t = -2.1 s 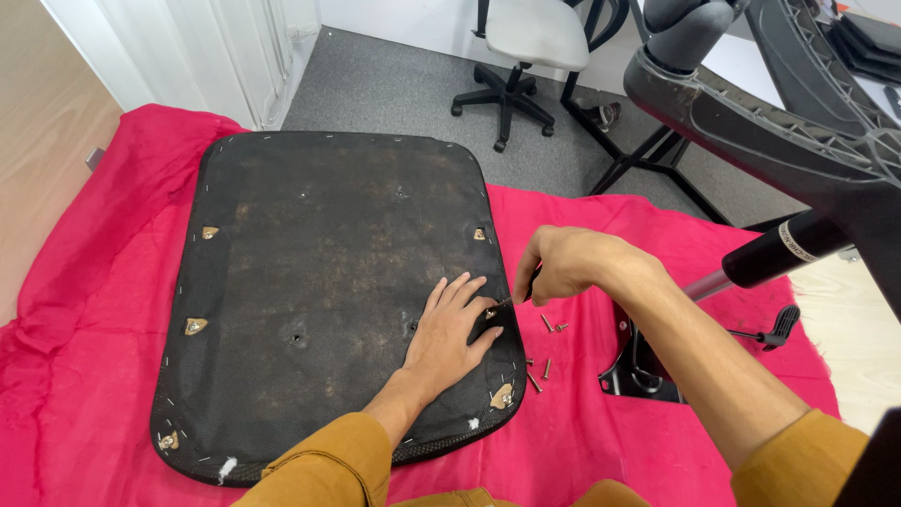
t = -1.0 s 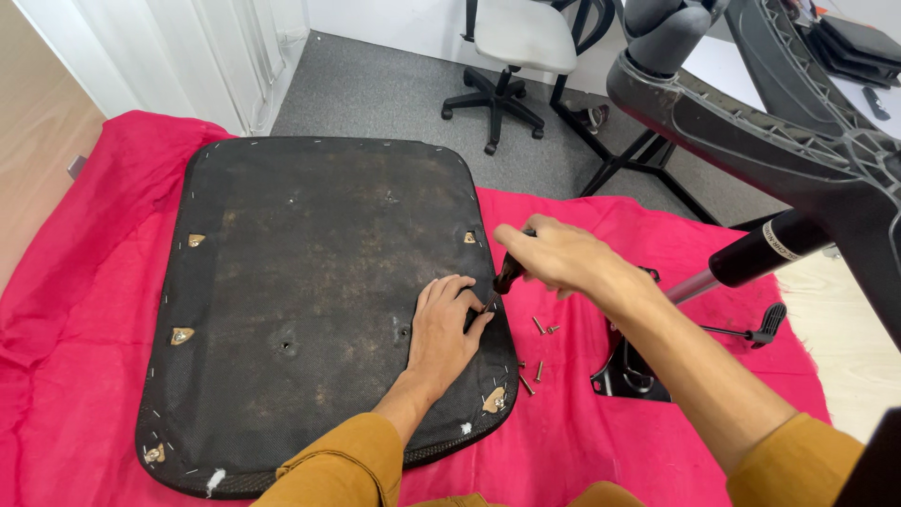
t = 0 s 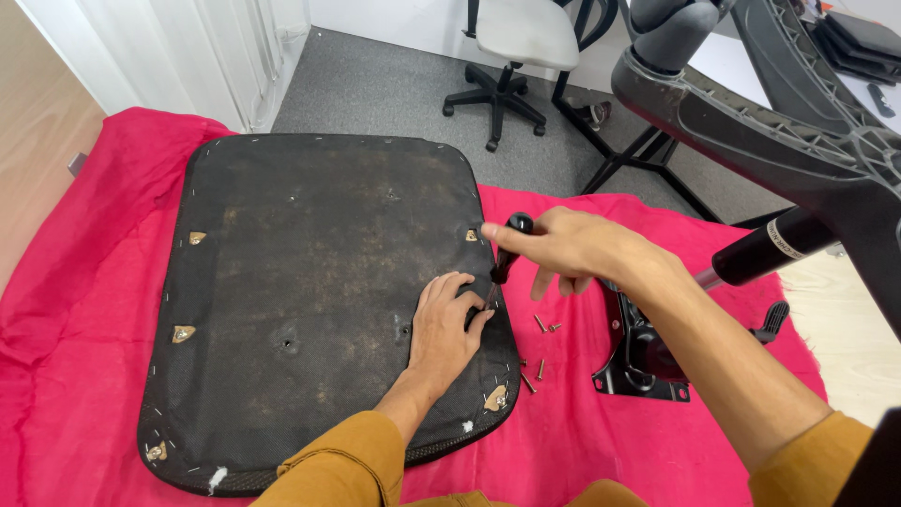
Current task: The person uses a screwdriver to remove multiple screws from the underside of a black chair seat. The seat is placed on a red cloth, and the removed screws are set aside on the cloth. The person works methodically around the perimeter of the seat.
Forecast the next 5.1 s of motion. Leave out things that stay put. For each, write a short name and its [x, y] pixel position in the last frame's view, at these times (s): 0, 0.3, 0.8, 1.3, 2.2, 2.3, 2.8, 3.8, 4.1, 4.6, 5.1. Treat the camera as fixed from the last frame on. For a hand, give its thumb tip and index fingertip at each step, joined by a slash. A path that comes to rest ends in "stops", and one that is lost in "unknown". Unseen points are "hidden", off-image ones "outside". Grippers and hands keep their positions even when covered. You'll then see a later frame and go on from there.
black-handled screwdriver: [505, 261] [507, 261] [512, 276] [518, 277] [514, 276] [516, 276] [514, 272] [518, 279] [525, 284] [512, 280] [506, 283]
right hand: [486, 231]/[536, 260] [487, 215]/[517, 232] [515, 257]/[520, 263] [530, 286]/[506, 276] [514, 254]/[507, 236] [514, 258]/[511, 232] [492, 261]/[517, 258] [530, 292]/[515, 282] [502, 246]/[535, 260] [498, 256]/[516, 258] [511, 276]/[516, 261]

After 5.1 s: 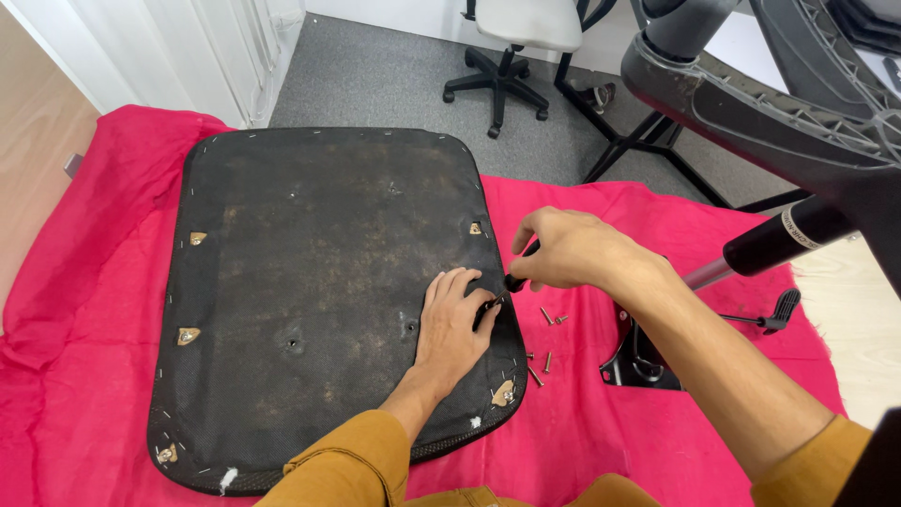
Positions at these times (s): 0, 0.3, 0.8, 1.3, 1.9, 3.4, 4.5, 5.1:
black-handled screwdriver: [517, 279] [523, 269] [523, 271] [523, 272] [527, 288] [533, 272] [531, 288] [534, 275]
left hand: [493, 309]/[487, 301] [493, 309]/[486, 302] [494, 310]/[485, 302] [493, 309]/[486, 305] [496, 309]/[485, 302] [491, 314]/[488, 303] [495, 343]/[488, 300] [493, 344]/[485, 304]
right hand: [522, 271]/[526, 256] [511, 286]/[529, 269] [519, 249]/[531, 256] [520, 279]/[516, 266] [535, 273]/[534, 265] [566, 188]/[548, 252] [540, 260]/[540, 271] [544, 287]/[537, 263]

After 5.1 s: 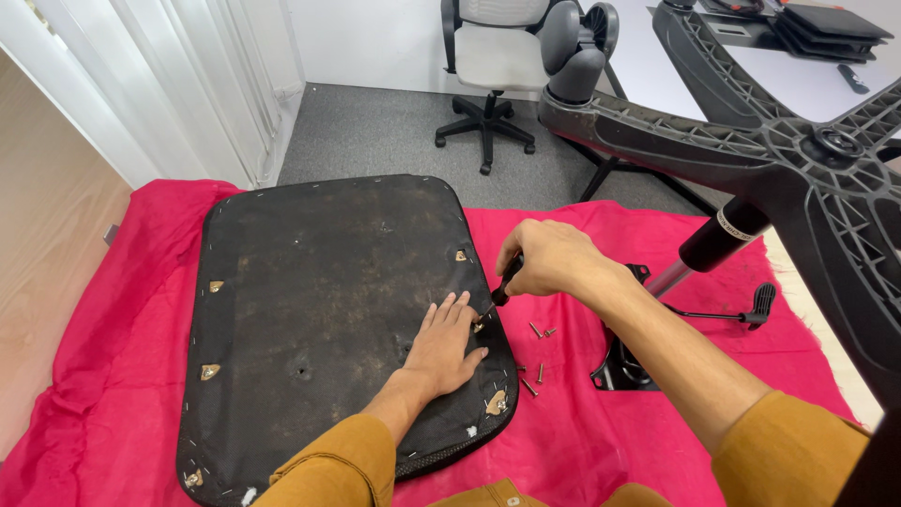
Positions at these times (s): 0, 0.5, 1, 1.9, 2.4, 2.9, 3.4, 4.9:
left hand: [483, 354]/[473, 317] [494, 308]/[490, 307] [495, 308]/[491, 305] [492, 309]/[479, 307] [491, 310]/[485, 317] [492, 312]/[488, 312] stops
right hand: [514, 295]/[507, 274] [482, 276]/[493, 268] [499, 251]/[513, 263] [495, 257]/[500, 268] [494, 286]/[487, 296] [497, 260]/[514, 277] [507, 290]/[497, 291] [496, 253]/[484, 256]

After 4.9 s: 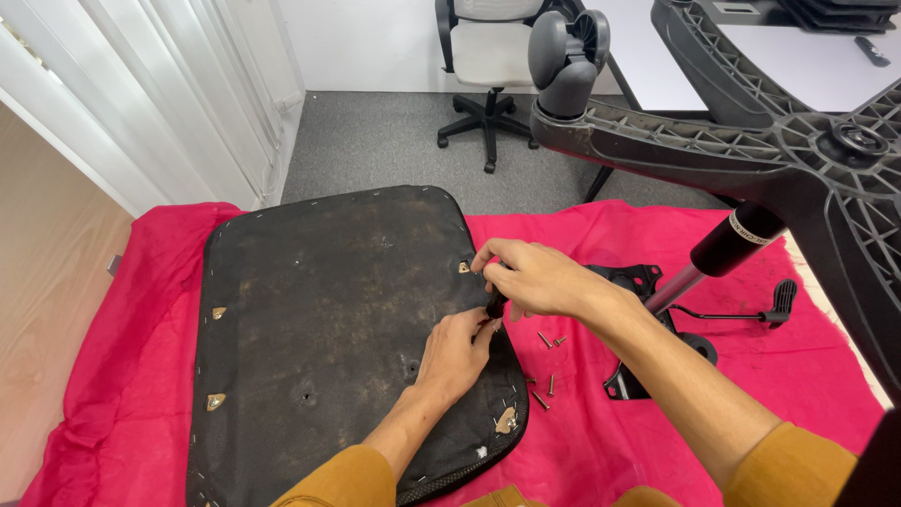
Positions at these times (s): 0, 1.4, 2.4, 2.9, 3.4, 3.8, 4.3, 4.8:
left hand: [496, 321]/[492, 323] [490, 338]/[491, 328] [489, 336]/[487, 328] [488, 323]/[487, 326] [495, 326]/[487, 324] [481, 338]/[481, 331] stops
right hand: [494, 269]/[483, 270] [489, 271]/[514, 306] [499, 210]/[501, 263] [469, 247]/[465, 271] [505, 281]/[526, 297] [510, 308]/[498, 300] [484, 281]/[478, 250] [488, 302]/[483, 288]

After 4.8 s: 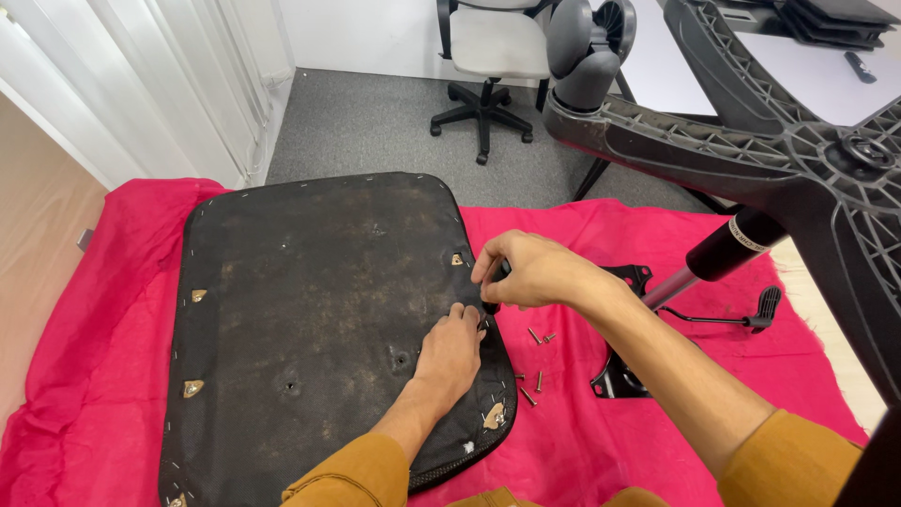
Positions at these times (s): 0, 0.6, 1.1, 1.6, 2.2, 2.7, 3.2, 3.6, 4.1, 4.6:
black-handled screwdriver: [493, 296] [503, 299] [508, 304] [501, 295] [495, 300] [500, 292] [503, 297] [509, 298] [518, 300] [518, 300]
left hand: [481, 333]/[473, 326] [493, 318]/[491, 319] [499, 319]/[494, 316] [495, 320]/[488, 318] [491, 317]/[485, 314] [495, 318]/[489, 316] [494, 326]/[487, 317] [495, 324]/[493, 316] [486, 336]/[484, 321] [501, 324]/[501, 315]
right hand: [487, 297]/[483, 283] [471, 268]/[496, 283] [510, 283]/[528, 294] [495, 277]/[497, 275] [501, 302]/[489, 287] [484, 260]/[488, 274] [505, 274]/[495, 288] [496, 257]/[495, 276] [527, 277]/[532, 281] [536, 305]/[519, 301]

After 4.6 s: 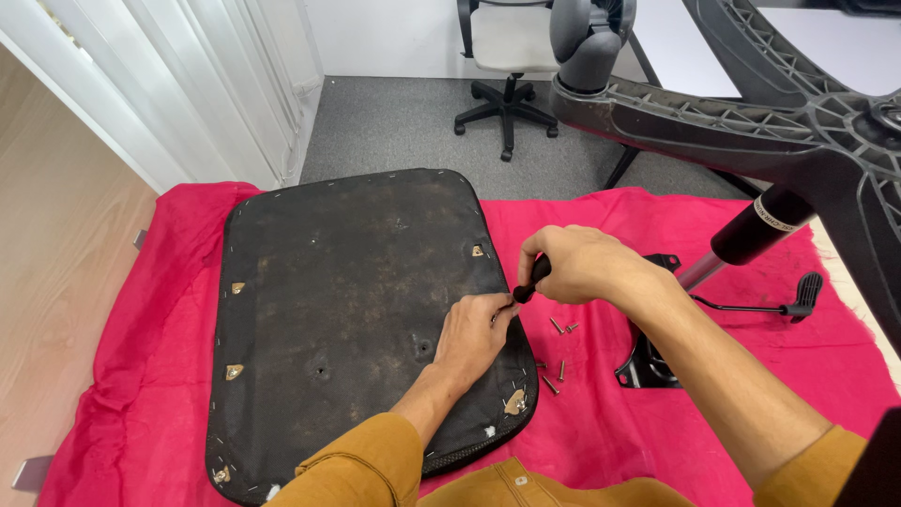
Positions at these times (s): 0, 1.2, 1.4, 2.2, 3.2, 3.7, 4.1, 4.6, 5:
black-handled screwdriver: [531, 283] [510, 294] [514, 291] [522, 280] [520, 282] [518, 283] [519, 287] [520, 290] [521, 297]
right hand: [548, 287]/[531, 285] [514, 271]/[519, 276] [519, 285]/[517, 287] [524, 246]/[533, 255] [519, 257]/[527, 264] [514, 263]/[517, 259] [517, 266]/[526, 271] [502, 281]/[509, 275] [506, 275]/[529, 282]

